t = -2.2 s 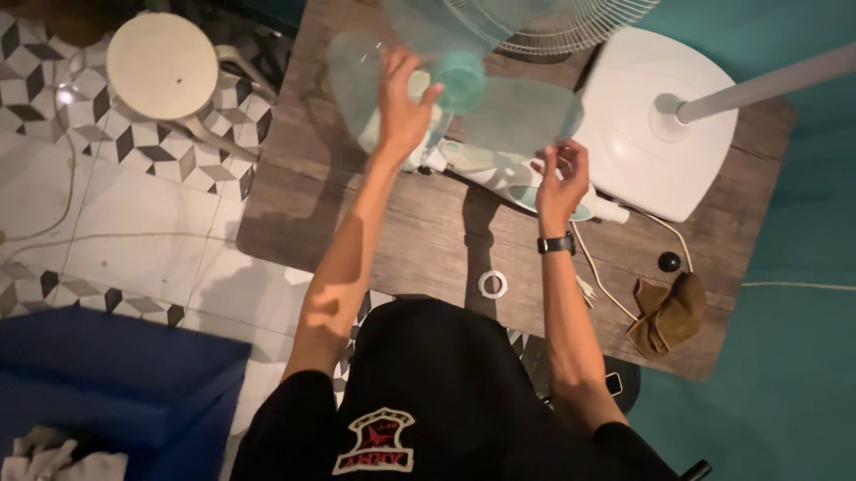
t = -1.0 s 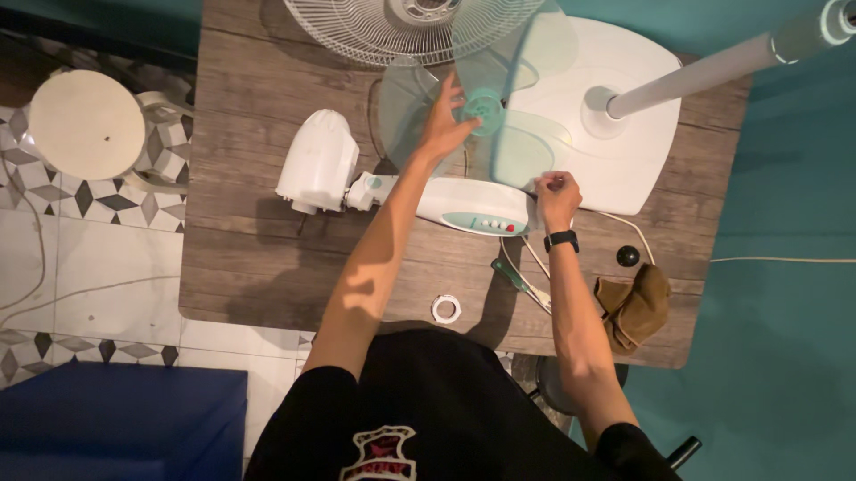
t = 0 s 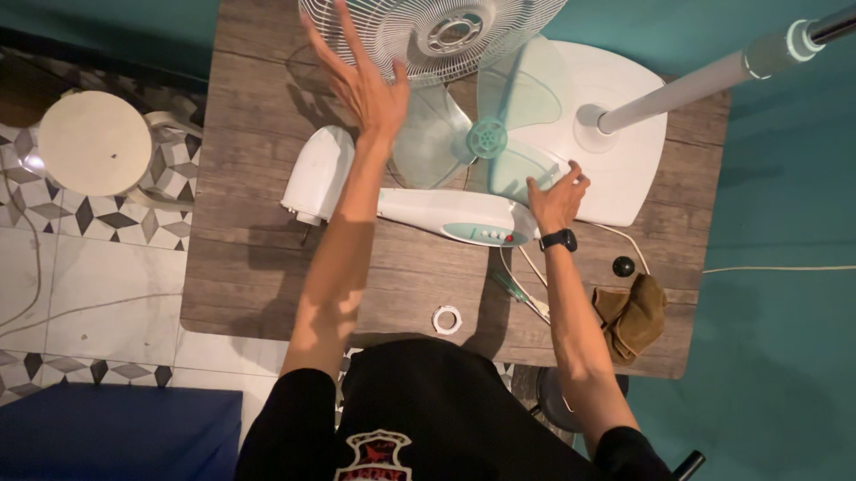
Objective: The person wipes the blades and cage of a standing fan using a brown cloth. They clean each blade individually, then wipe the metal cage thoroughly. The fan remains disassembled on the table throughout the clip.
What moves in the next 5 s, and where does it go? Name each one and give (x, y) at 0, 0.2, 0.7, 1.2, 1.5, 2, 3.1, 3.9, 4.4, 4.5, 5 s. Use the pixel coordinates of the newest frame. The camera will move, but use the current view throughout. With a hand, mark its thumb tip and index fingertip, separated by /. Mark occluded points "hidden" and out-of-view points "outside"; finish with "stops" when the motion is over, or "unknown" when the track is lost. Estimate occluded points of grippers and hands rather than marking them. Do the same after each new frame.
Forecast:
white wire fan cage: (441, 29) (443, 25) (436, 14) (414, 10) outside outside (506, 258) (525, 385) (420, 363) (404, 359) (373, 339)
left hand: (398, 62)/(336, 7) (393, 34)/outside (359, 1)/outside outside outside outside (333, 255)/(311, 203) (339, 327)/(351, 321) (272, 325)/(280, 312) (266, 313)/(273, 308) (292, 296)/(269, 275)
right hand: (530, 182)/(576, 163) (528, 153)/(578, 125) (540, 26)/outside (520, 22)/outside (511, 16)/outside (520, 3)/outside (713, 288)/(652, 253) (687, 350)/(658, 311) (527, 320)/(519, 313) (513, 318)/(508, 309) (478, 314)/(479, 307)

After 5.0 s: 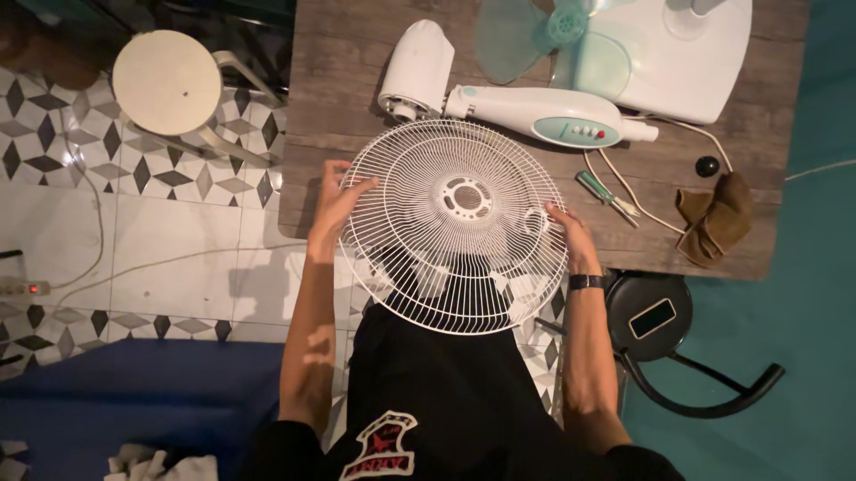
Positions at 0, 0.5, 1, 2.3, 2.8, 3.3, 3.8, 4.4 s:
white wire fan cage: (455, 222) (444, 212) (437, 185) (430, 174) stops
brown cloth: (714, 219) (714, 219) (714, 219) (714, 219) (714, 219) (682, 238) (701, 236) (601, 144)
left hand: (377, 180)/(351, 163) (368, 164)/(350, 154) (357, 142)/(340, 134) (373, 158)/(346, 120) (437, 183)/(405, 139) (409, 150)/(379, 125) (380, 122)/(337, 107) (314, 135)/(277, 128)
right hand: (550, 207)/(546, 206) (538, 204)/(536, 206) (531, 174)/(531, 173) (505, 175)/(521, 176) (606, 187)/(645, 187) (699, 213)/(759, 211) (734, 229)/(769, 221) (628, 138)/(658, 109)

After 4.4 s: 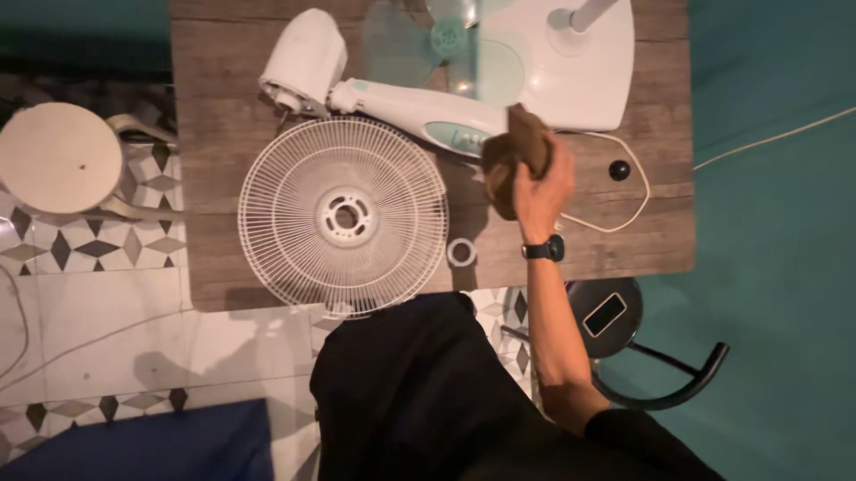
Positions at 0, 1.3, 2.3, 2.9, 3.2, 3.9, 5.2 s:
brown cloth: (514, 159) (387, 189) (372, 175) (386, 155) (367, 172) (381, 155) (377, 156)
left hand: (214, 197)/(175, 195) (337, 191)/(300, 149) (345, 203)/(328, 169) stops
right hand: (525, 160)/(546, 130) (377, 225)/(382, 182) (378, 205)/(373, 178) (384, 175)/(386, 152) (364, 197)/(368, 172) (380, 179)/(383, 156) (366, 181)/(376, 157)

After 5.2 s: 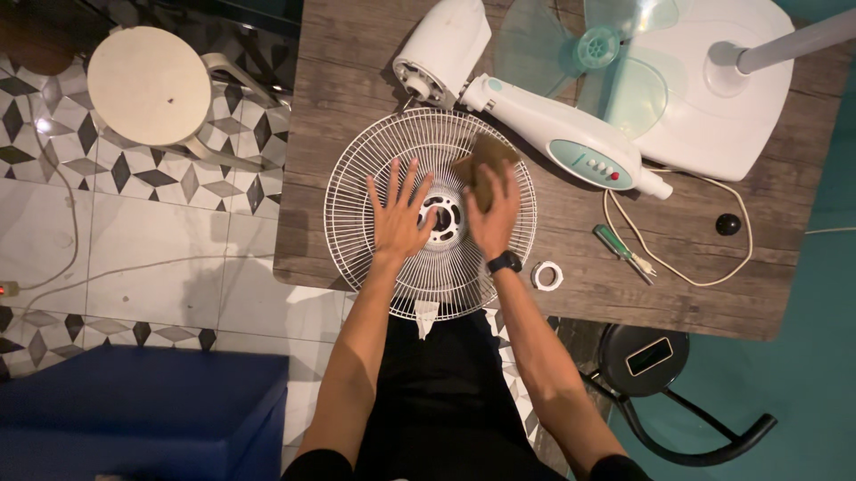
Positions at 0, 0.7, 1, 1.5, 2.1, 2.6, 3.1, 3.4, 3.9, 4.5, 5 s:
brown cloth: (486, 167) (452, 188) (465, 192) (439, 161) (416, 178) (400, 182) (398, 200) (378, 186) (373, 202) (365, 200) (386, 215)
left hand: (435, 208)/(430, 172) (428, 206)/(417, 170) (450, 198)/(436, 166) (446, 178)/(447, 149) (432, 190)/(427, 174) (418, 202)/(412, 182) (418, 220)/(409, 204) (391, 189)/(381, 171) (385, 210)/(377, 193) (381, 204)/(372, 190) (397, 229)/(393, 213)
right hand: (467, 190)/(484, 168) (458, 204)/(466, 179) (500, 201)/(513, 178) stops

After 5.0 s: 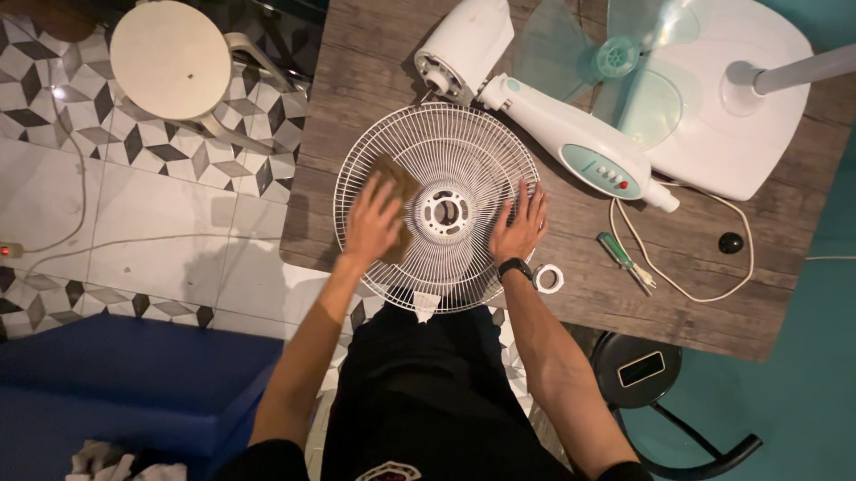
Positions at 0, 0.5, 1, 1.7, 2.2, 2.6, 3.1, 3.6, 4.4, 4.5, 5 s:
brown cloth: (391, 203) (392, 208) (382, 200) (387, 224) (386, 221) (368, 187) (375, 201) (395, 239) (373, 210) (372, 206) (385, 227)
left hand: (400, 218)/(398, 202) (400, 225)/(398, 207) (398, 214)/(390, 190) (401, 243)/(398, 221) (402, 232)/(395, 210) (385, 188)/(373, 169) (392, 202)/(384, 181) (412, 247)/(407, 225) (392, 210)/(378, 187) (390, 206)/(375, 183) (402, 225)/(393, 203)

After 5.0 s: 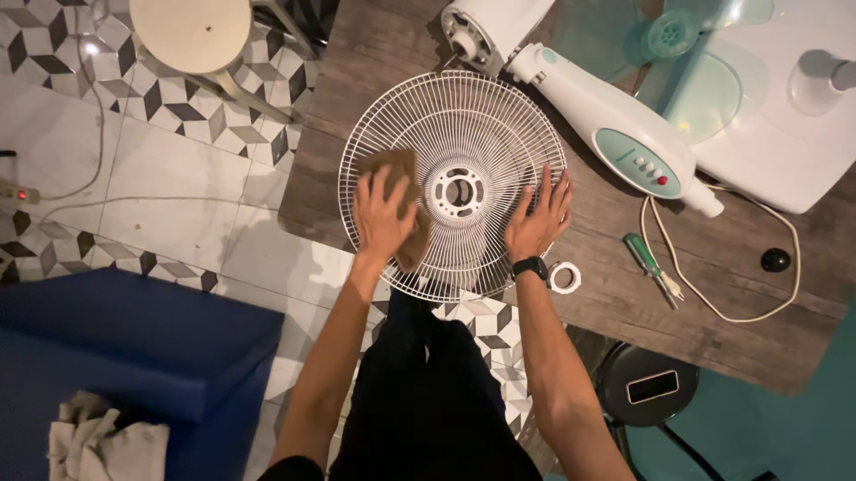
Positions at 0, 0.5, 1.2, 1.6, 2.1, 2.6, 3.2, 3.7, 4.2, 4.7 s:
brown cloth: (393, 204) (407, 226) (404, 217) (394, 169) (397, 161) (397, 188) (384, 244) (386, 164) (388, 219) (390, 202)
left hand: (412, 204)/(404, 179) (425, 232)/(419, 207) (420, 228)/(415, 201) (416, 173)/(408, 149) (416, 163)/(409, 134) (417, 192)/(413, 163) (404, 257)/(395, 235) (399, 148)/(388, 123) (410, 225)/(400, 200) (411, 207)/(400, 182)

